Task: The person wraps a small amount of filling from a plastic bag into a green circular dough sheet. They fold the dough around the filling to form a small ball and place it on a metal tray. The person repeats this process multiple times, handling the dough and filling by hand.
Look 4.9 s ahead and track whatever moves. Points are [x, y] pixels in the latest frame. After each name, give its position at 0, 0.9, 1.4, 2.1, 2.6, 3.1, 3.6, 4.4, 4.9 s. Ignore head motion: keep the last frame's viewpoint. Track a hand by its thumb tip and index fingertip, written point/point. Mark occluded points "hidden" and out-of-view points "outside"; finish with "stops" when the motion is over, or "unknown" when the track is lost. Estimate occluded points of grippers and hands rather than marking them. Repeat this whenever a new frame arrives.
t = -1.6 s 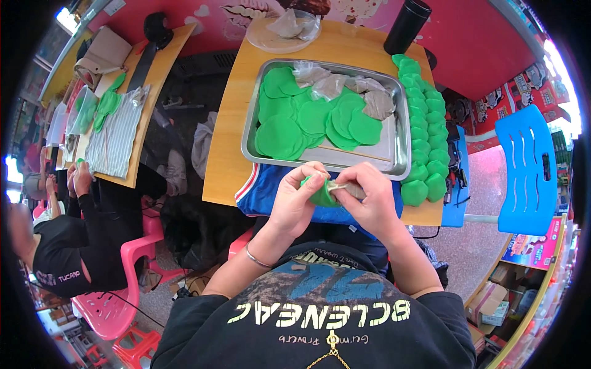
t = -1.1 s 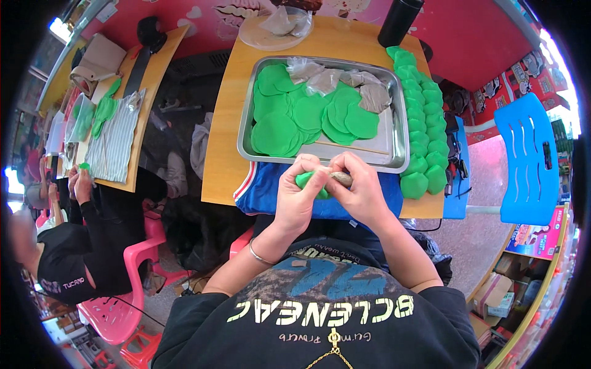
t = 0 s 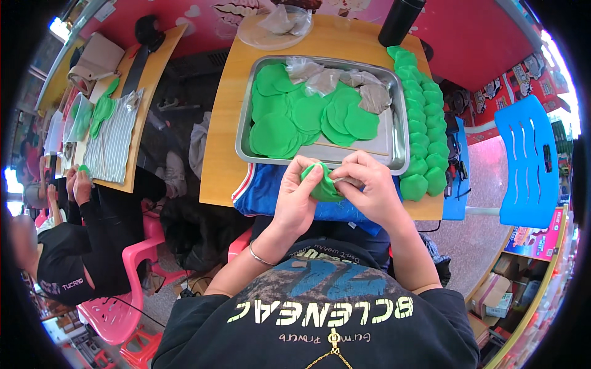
green round wrapper: [321, 184] [325, 184] [334, 189] [326, 181] [338, 180] [336, 185] [320, 182] [328, 178] [332, 178]
left hand: [317, 167]/[315, 171] [320, 172]/[328, 163] [324, 175]/[325, 176] [331, 178]/[325, 170] [323, 195]/[320, 186] [326, 193]/[326, 186] [329, 195]/[323, 172] [323, 180]/[331, 162] [324, 173]/[334, 165]
right hand: [337, 185]/[339, 176] [344, 181]/[346, 156] [348, 181]/[350, 166] [343, 185]/[350, 161] [339, 184]/[343, 170] [340, 192]/[343, 186] [341, 193]/[345, 185] [345, 200]/[353, 182] [348, 198]/[357, 183]

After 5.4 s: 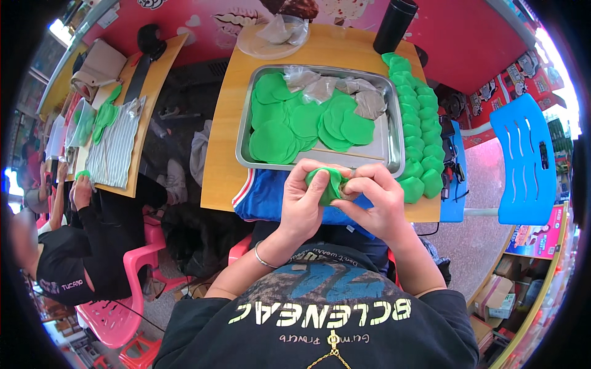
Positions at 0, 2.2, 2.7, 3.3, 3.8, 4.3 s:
green round wrapper: [326, 184] [318, 175] [334, 177] [329, 188] [329, 184] [348, 176]
left hand: [322, 172]/[330, 173] [320, 170]/[327, 159] [321, 170]/[330, 164] [329, 178]/[330, 170] [326, 175]/[324, 168] [295, 160]/[333, 148]
right hand: [339, 203]/[349, 190] [331, 194]/[336, 182] [336, 183]/[348, 174] [339, 189]/[348, 182] [334, 184]/[347, 182] [365, 163]/[367, 169]

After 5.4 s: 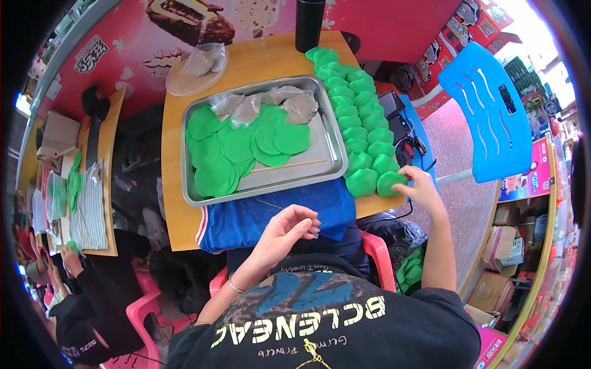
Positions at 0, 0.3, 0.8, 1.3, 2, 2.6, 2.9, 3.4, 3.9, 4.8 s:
small plastic bag of brown filling: [246, 111] [246, 111] [248, 108] [279, 152] [301, 164] [299, 161] [288, 155] [295, 156] hidden hidden
green round wrapper: [214, 175] [214, 175] [214, 175] [214, 175] [214, 175] [214, 175] [217, 177] [219, 141] [239, 146] [247, 153]
left hand: [309, 220]/[315, 216] [280, 192]/[283, 187] [242, 122]/[242, 114] [262, 136]/[265, 138] [276, 137]/[267, 128] [232, 159]/[226, 143] [223, 173]/[218, 158] [213, 146]/[212, 148] [243, 163]/[222, 161] [253, 163]/[245, 155]
right hand: [396, 186]/[403, 177] [393, 193]/[403, 171] [391, 179]/[399, 149] [297, 169]/[303, 134] [306, 157]/[309, 156] [305, 157]/[309, 142] [292, 160]/[294, 143] [250, 170]/[248, 159] [262, 153]/[263, 156] [262, 163]/[271, 162]

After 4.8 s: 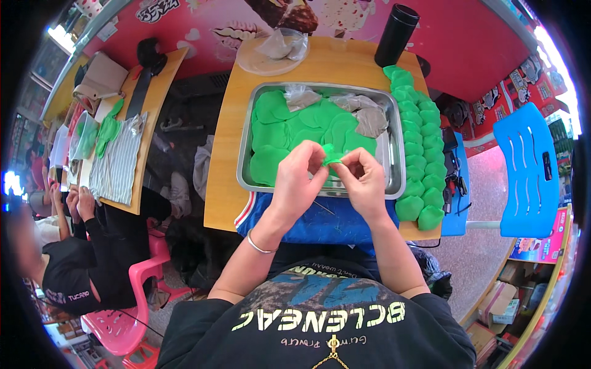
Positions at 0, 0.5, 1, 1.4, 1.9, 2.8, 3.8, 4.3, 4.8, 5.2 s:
green round wrapper: [331, 156] [345, 141] [335, 142] [347, 155] [348, 173] [343, 187] [334, 190] [330, 169] [331, 168] [331, 176]
left hand: [325, 165]/[321, 155] [331, 156]/[330, 151] [324, 146]/[320, 145] [331, 159]/[333, 154] [328, 168]/[330, 162] [317, 173]/[327, 171] [325, 177]/[328, 174] [316, 166]/[320, 167] [308, 165]/[322, 161] [317, 166]/[323, 168]
right hand: [333, 166]/[342, 168] [342, 150]/[355, 142] [334, 156]/[343, 146] [345, 151]/[353, 145] [346, 160]/[356, 157] [340, 171]/[355, 172] [337, 169]/[340, 163] [336, 177]/[340, 169] [341, 173]/[344, 167] [332, 194]/[339, 191]

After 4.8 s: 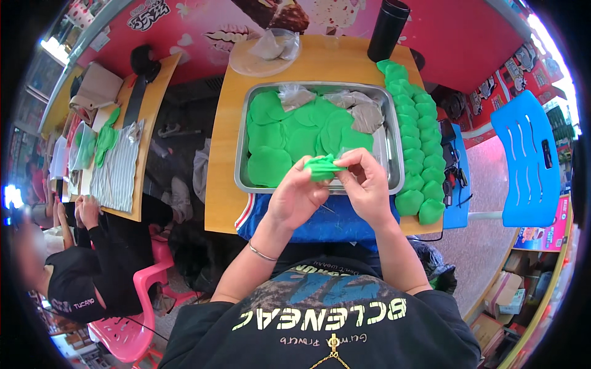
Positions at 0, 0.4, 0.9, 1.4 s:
green round wrapper: [322, 167] [326, 173] [318, 208] [321, 203]
left hand: [305, 165]/[318, 160] [313, 165]/[320, 167] [318, 188]/[315, 190] [314, 176]/[316, 182]
right hand: [338, 171]/[341, 165] [330, 193]/[336, 189] [333, 204]/[332, 195] [332, 198]/[335, 198]

